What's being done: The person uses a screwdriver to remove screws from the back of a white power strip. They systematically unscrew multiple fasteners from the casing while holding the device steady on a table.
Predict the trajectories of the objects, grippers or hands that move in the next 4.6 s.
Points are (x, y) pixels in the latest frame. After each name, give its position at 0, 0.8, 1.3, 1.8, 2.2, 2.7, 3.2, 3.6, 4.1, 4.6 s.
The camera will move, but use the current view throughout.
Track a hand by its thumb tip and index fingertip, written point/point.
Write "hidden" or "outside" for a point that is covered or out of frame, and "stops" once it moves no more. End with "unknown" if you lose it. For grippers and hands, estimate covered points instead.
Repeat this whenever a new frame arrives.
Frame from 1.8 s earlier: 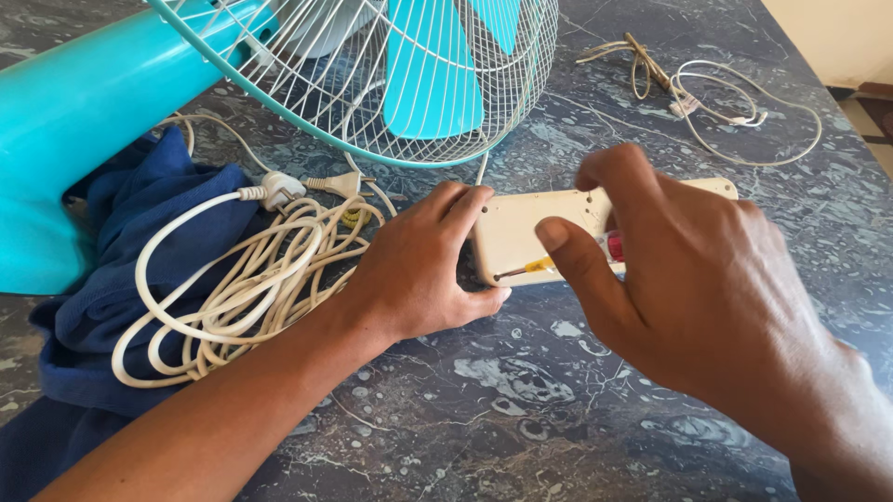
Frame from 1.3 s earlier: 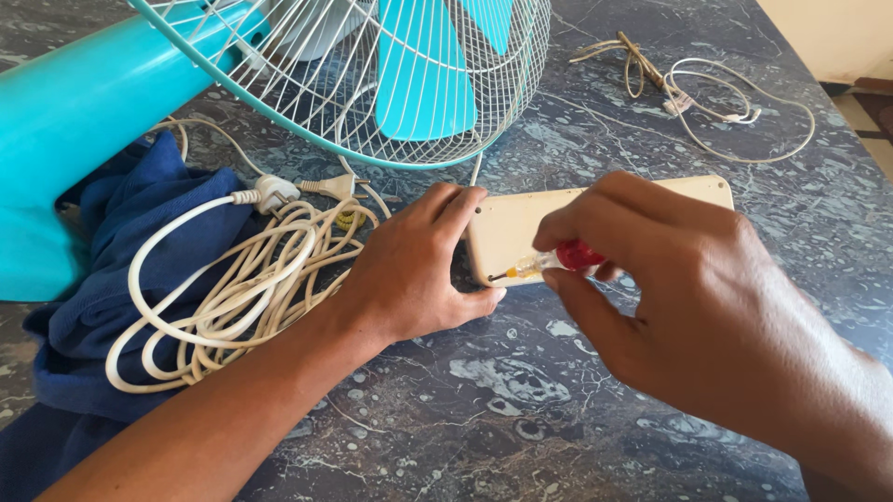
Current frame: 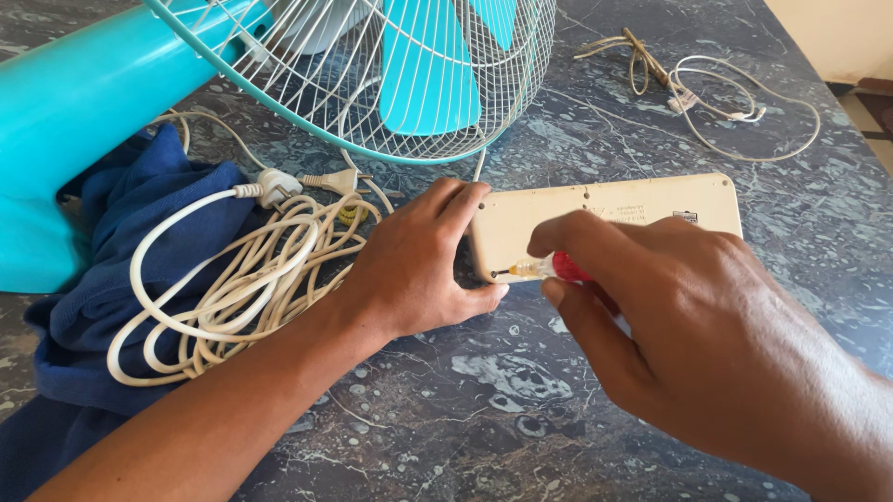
red and yellow tester screwdriver: (548, 266) (550, 274) (546, 255) (539, 245) (552, 262) (549, 266) (545, 266) (558, 259) stops
right hand: (564, 300)/(567, 278) (547, 292)/(565, 255) (565, 269)/(554, 227) (592, 255)/(556, 236) (576, 280)/(570, 239) (566, 288)/(591, 269) (592, 291)/(582, 269) (586, 270)/(574, 222) (583, 286)/(565, 234) (587, 278)/(584, 247)

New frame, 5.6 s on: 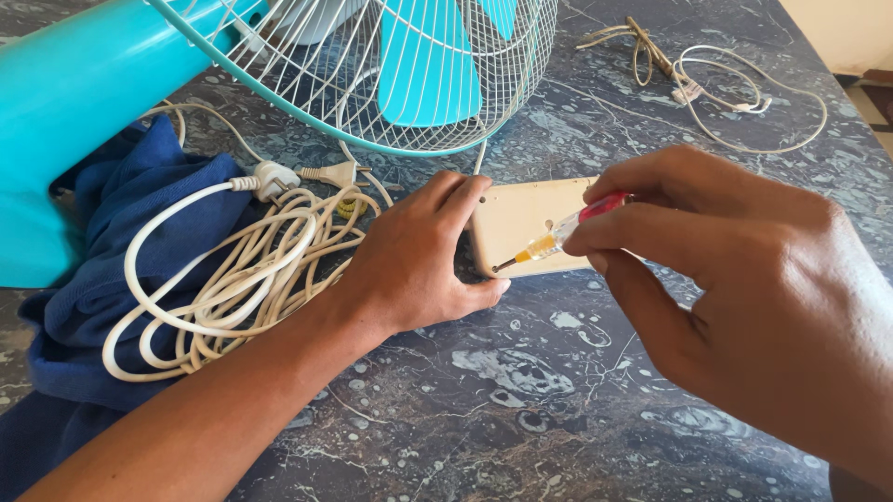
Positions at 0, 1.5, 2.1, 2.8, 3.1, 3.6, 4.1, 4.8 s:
red and yellow tester screwdriver: (561, 234) (561, 244) (556, 248) (564, 239) (576, 254) (576, 247) (575, 249) (564, 245)
right hand: (607, 249)/(586, 231) (591, 280)/(593, 247) (616, 247)/(582, 226) (611, 234)/(599, 203) (613, 265)/(611, 236) (618, 267)/(632, 249) (620, 257)/(610, 220) (603, 263)/(595, 228)

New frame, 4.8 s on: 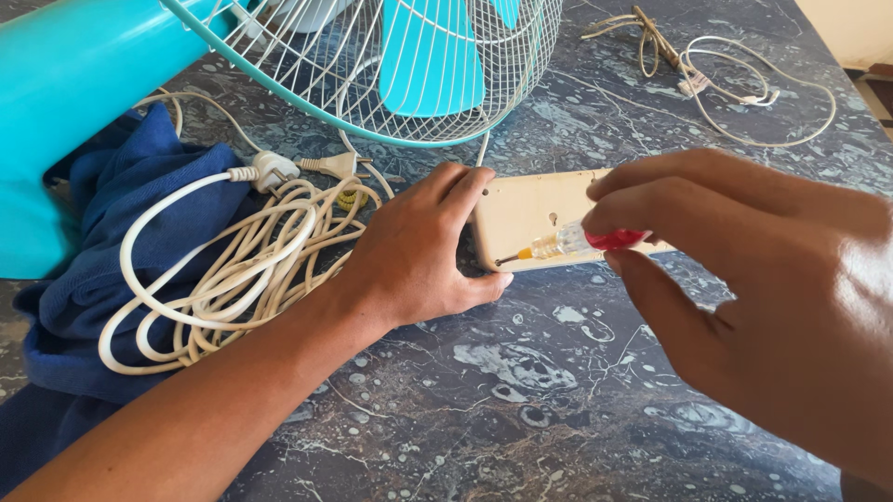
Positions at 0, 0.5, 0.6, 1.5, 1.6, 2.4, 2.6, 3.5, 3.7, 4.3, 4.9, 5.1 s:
right hand: (611, 258)/(604, 223) (615, 250)/(611, 217) (603, 264)/(607, 226) (607, 229)/(599, 214) (611, 228)/(603, 217) (591, 251)/(588, 209) (589, 249)/(586, 217) (594, 233)/(599, 185) (590, 245)/(600, 201) (617, 246)/(617, 237) (592, 252)/(586, 213) (602, 247)/(592, 182)

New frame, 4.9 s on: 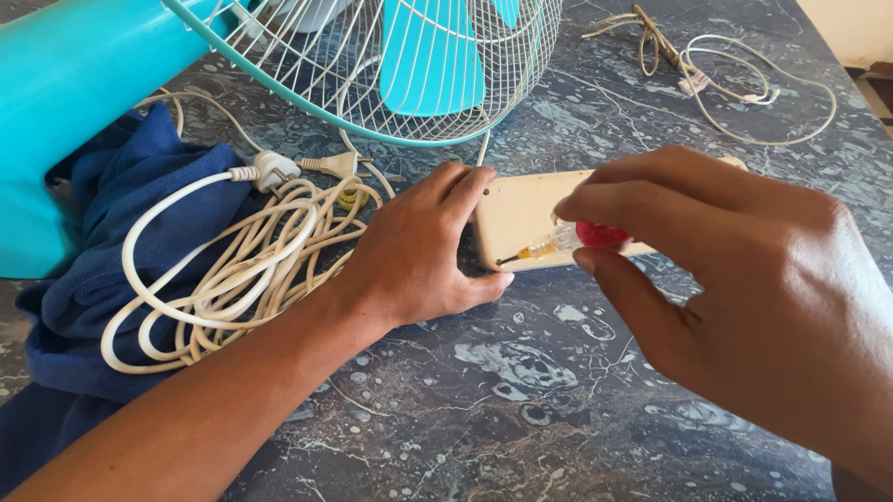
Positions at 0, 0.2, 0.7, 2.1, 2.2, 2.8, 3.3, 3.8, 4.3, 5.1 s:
red and yellow tester screwdriver: (562, 241) (575, 235) (562, 238) (572, 234) (568, 233) (560, 232) (565, 238) (577, 221) (584, 219) (600, 205)
right hand: (588, 250)/(583, 211) (599, 245)/(589, 181) (598, 243)/(579, 211) (623, 242)/(603, 192) (609, 240)/(598, 195) (594, 242)/(581, 190) (587, 248)/(608, 208) (623, 221)/(602, 197) (589, 207)/(615, 165) (641, 200)/(635, 160)

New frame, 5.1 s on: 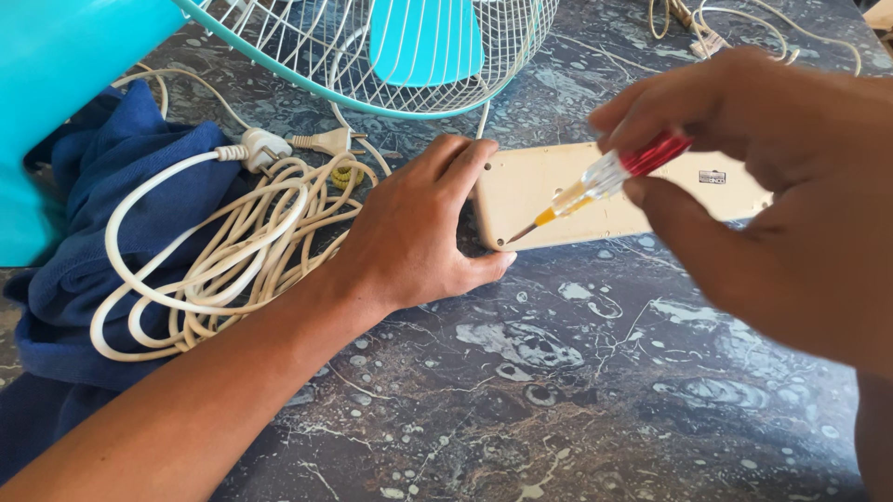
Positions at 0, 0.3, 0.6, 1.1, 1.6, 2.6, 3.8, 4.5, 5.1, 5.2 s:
white power strip: (622, 192) (622, 184) (612, 182) (642, 207) (649, 203) (642, 175) (612, 170) (577, 184) (577, 173) (578, 166)
red and yellow tester screwdriver: (599, 181) (706, 153) (778, 283) hidden hidden hidden (781, 125) (723, 91) (701, 90) (703, 82)
left hand: (505, 262)/(487, 147) (498, 239)/(495, 126) (469, 185)/(498, 153) (453, 190)/(484, 140) (447, 203)/(464, 146) (481, 199)/(469, 172) (527, 208)/(499, 111) (475, 236)/(447, 136) (485, 228)/(437, 131) (489, 218)/(447, 138)
right hand: (642, 175)/(634, 131) (739, 78)/(697, 50) (604, 181)/(610, 102) (596, 232)/(592, 179) (605, 235)/(604, 180) (597, 191)/(587, 123) (815, 41)/(828, 24) (754, 61)/(781, 23) (732, 46)/(731, 37) (733, 42)/(733, 36)

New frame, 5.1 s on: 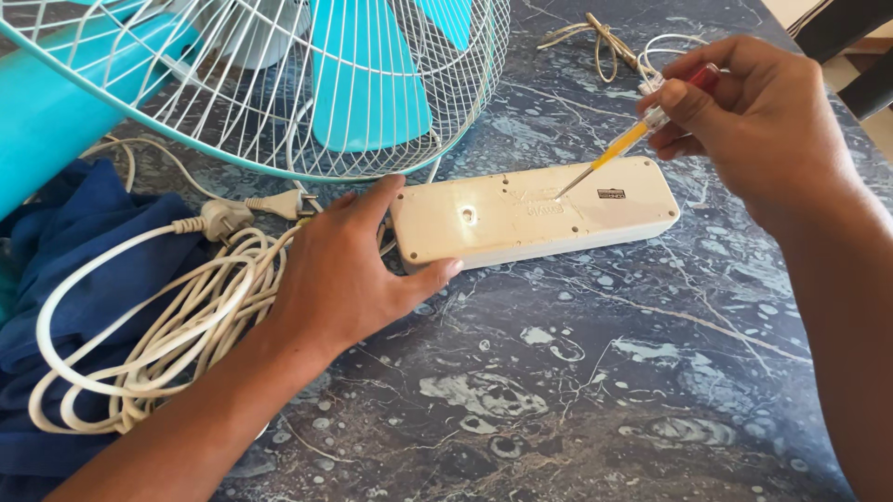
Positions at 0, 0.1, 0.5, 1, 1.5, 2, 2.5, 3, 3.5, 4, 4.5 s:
red and yellow tester screwdriver: (643, 128) (644, 122) (651, 120) (653, 120) (634, 112) (627, 102) (613, 134) (610, 150) (599, 167) (589, 185) (558, 189)
left hand: (448, 271)/(396, 179) (450, 262)/(404, 186) (451, 272)/(405, 172) (438, 272)/(400, 167) (439, 277)/(405, 169) (444, 280)/(414, 175) (443, 280)/(400, 164) (444, 278)/(408, 175) stops
right hand: (670, 85)/(671, 75) (671, 82)/(672, 74) (678, 70)/(677, 65) (686, 61)/(684, 56) (663, 73)/(675, 55) (657, 87)/(677, 55) (634, 132)/(654, 75) (643, 158)/(637, 119) (638, 176)/(630, 166) (630, 212)/(606, 187) (595, 206)/(574, 184)

